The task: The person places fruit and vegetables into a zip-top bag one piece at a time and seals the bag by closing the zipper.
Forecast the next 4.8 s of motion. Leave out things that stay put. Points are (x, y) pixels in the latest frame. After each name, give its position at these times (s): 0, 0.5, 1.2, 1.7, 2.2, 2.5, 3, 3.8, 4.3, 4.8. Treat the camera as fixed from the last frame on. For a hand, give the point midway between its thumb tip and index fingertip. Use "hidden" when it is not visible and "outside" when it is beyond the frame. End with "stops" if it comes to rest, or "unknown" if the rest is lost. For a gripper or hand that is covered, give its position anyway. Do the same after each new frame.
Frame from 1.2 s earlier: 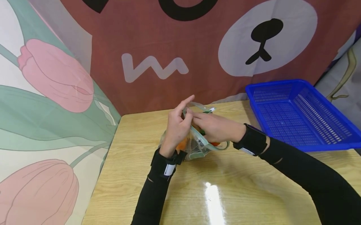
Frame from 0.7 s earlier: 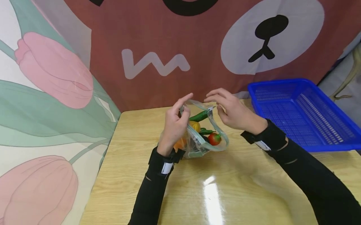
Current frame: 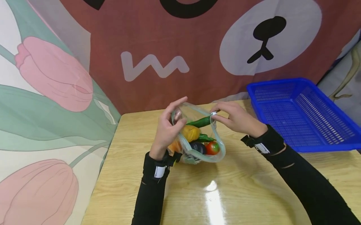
clear zip-top bag of fruit and vegetables: (195, 137) (193, 140) (210, 149) (209, 139) (210, 140) (213, 147) (213, 146) (212, 142) (212, 143) hidden
left hand: (187, 109) (170, 117) (182, 127) (177, 108) (226, 100) (248, 100) (243, 103) (193, 114) (171, 119) unknown
right hand: (214, 116) (231, 120) (237, 99) (244, 92) (248, 93) (253, 96) (257, 97) (265, 97) (268, 98) unknown

